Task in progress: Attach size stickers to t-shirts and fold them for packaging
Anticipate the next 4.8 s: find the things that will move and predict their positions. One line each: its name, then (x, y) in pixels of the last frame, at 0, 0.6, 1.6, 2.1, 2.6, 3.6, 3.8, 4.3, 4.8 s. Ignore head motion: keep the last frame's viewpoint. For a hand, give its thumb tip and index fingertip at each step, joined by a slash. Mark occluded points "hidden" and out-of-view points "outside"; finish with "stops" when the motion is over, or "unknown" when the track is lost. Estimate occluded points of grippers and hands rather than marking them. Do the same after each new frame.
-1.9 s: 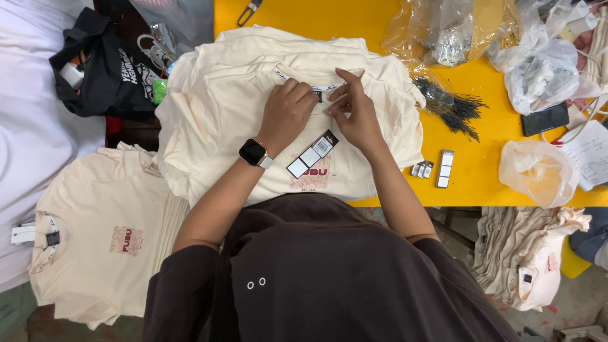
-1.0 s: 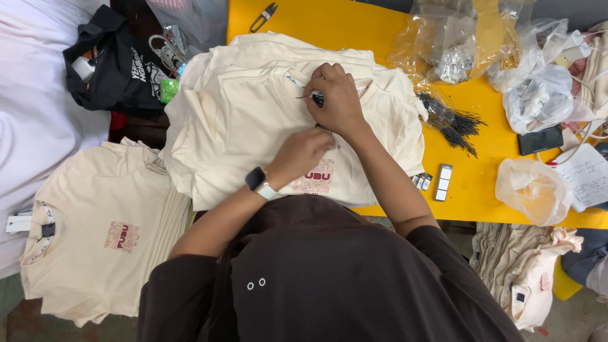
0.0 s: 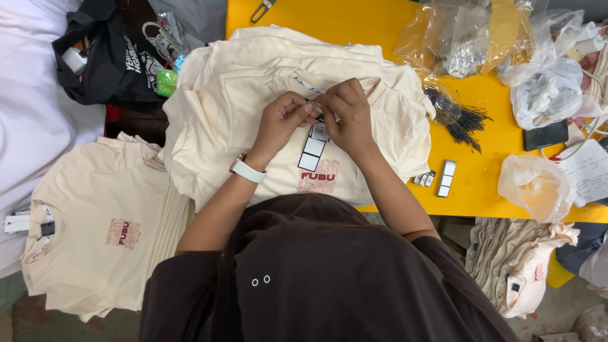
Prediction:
cream FUBU t-shirt: (302, 135) (302, 135) (302, 135) (301, 156) (309, 173) (224, 296) (244, 333) outside outside
black and white hang tag set: (313, 147) (308, 156) (307, 162) (20, 232) stops
left hand: (310, 107)/(310, 108) (304, 108)/(304, 111) (303, 109)/(302, 114) (191, 146)/(193, 144) (209, 213)/(201, 220) outside outside outside outside
right hand: (320, 99)/(317, 101) (310, 104)/(307, 110) (307, 114)/(306, 116) (429, 177)/(436, 171) (411, 204)/(416, 210) (278, 208)/(277, 210) (264, 226)/(257, 226) (167, 226)/(159, 235) (83, 193)/(75, 209)

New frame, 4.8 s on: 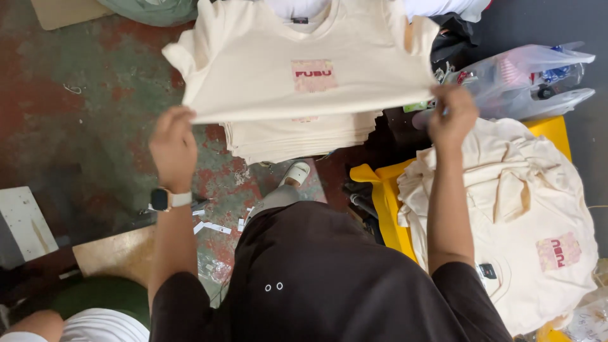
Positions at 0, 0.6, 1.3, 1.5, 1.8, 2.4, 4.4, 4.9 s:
cream FUBU t-shirt: (309, 62) (301, 96) (302, 81) stops
cream FUBU t-shirt: (532, 247) (532, 247) (532, 247) (523, 245) (537, 253) (506, 265) (560, 252) (514, 240)
left hand: (185, 122)/(196, 118) (267, 118)/(266, 109) (456, 234)/(480, 227) (495, 236)/(503, 235) (551, 258)/(552, 263) (517, 318)/(515, 324) (570, 165)/(561, 158) (523, 327)/(527, 327)
right hand: (441, 94)/(430, 93) (352, 197)/(353, 189) (481, 306)/(472, 307) (505, 311)/(497, 311) (504, 319)/(513, 312) outside/(459, 333) outside outside

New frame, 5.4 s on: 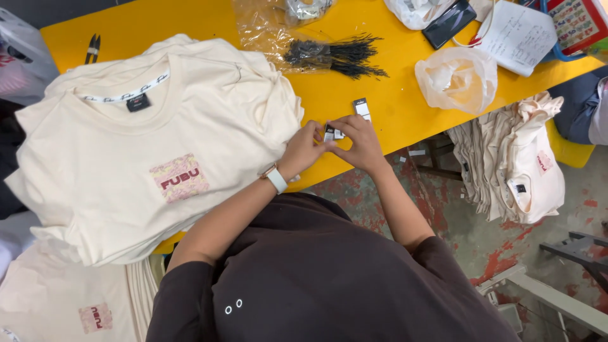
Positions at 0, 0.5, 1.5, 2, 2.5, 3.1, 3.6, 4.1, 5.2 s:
black and white hang tag set: (362, 110) (364, 121) (301, 104) (272, 117) (264, 132) (254, 152) (184, 159) (153, 165) (156, 164)
left hand: (327, 141)/(321, 134) (314, 128)/(313, 126) (295, 88)/(284, 67) (271, 101)/(262, 81) (326, 91)/(333, 90) (251, 138)/(238, 116) (182, 165)/(177, 152) (139, 174)/(143, 170) (129, 122)/(127, 114)
right hand: (328, 148)/(329, 121) (364, 107)/(369, 98) (354, 37)/(352, 34) (362, 25)/(361, 28) (351, 67)/(353, 60) (282, 98)/(284, 90) (190, 156)/(189, 160) (156, 161)/(156, 164) (160, 101)/(156, 98)

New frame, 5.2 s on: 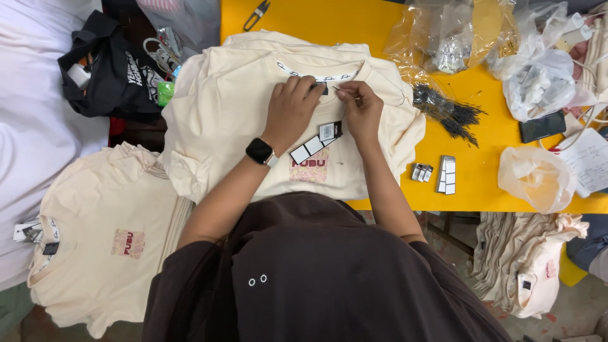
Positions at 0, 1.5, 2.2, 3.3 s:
black and white hang tag set: (315, 143) (317, 116) (307, 124) (304, 128)
left hand: (314, 99)/(319, 92) (332, 134)/(338, 130) (302, 91)/(303, 91) (300, 90)/(301, 94)
right hand: (340, 91)/(340, 87) (307, 86)/(311, 73) (312, 79)/(308, 79) (311, 83)/(306, 89)

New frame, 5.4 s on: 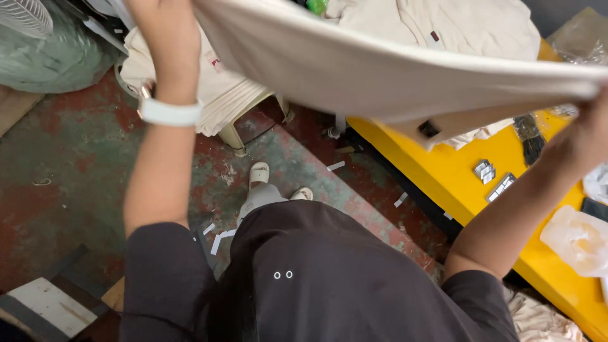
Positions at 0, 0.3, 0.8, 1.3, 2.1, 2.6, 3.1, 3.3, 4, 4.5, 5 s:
cream FUBU t-shirt: (380, 76) (288, 191) (311, 124) (276, 181) outside (214, 45) (211, 43) (215, 39) stops
cream FUBU t-shirt: (447, 28) (447, 28) (447, 28) (447, 28) (447, 28) (447, 28) (447, 28) (447, 28) (445, 51) (437, 54) (441, 45)
right hand: (575, 102)/(591, 75) (377, 189)/(373, 181) (451, 139)/(456, 122) (377, 142)/(370, 132) outside (224, 11)/outside (278, 9)/outside (287, 78)/(287, 64) (486, 107)/(494, 84) (469, 131)/(476, 134) (484, 186)/(503, 168)

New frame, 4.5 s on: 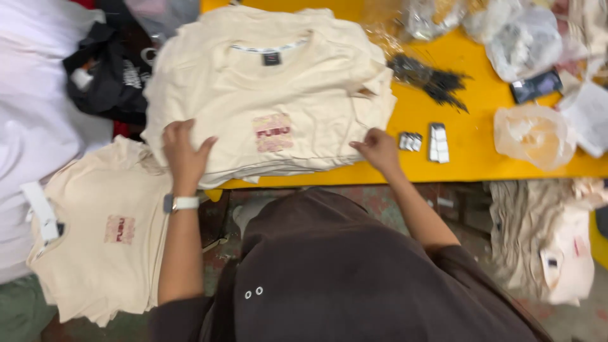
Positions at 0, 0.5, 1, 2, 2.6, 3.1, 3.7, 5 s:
black and white hang tag set: (438, 143) (438, 143) (438, 143) (393, 114) (366, 113) (350, 105) (310, 95) (277, 127)
left hand: (212, 138)/(191, 122) (344, 126)/(350, 114) (404, 143)/(398, 140) (413, 87)/(412, 63) (383, 87)/(379, 70) (364, 86)/(361, 72) (313, 95)/(310, 83) (272, 107)/(271, 93)
right hand: (358, 140)/(366, 137) (414, 152)/(417, 127) (409, 150)/(425, 127) (447, 65)/(448, 69) (487, 28)/(489, 30) (437, 41)/(437, 42) (320, 89)/(319, 90) (299, 50)/(300, 50)

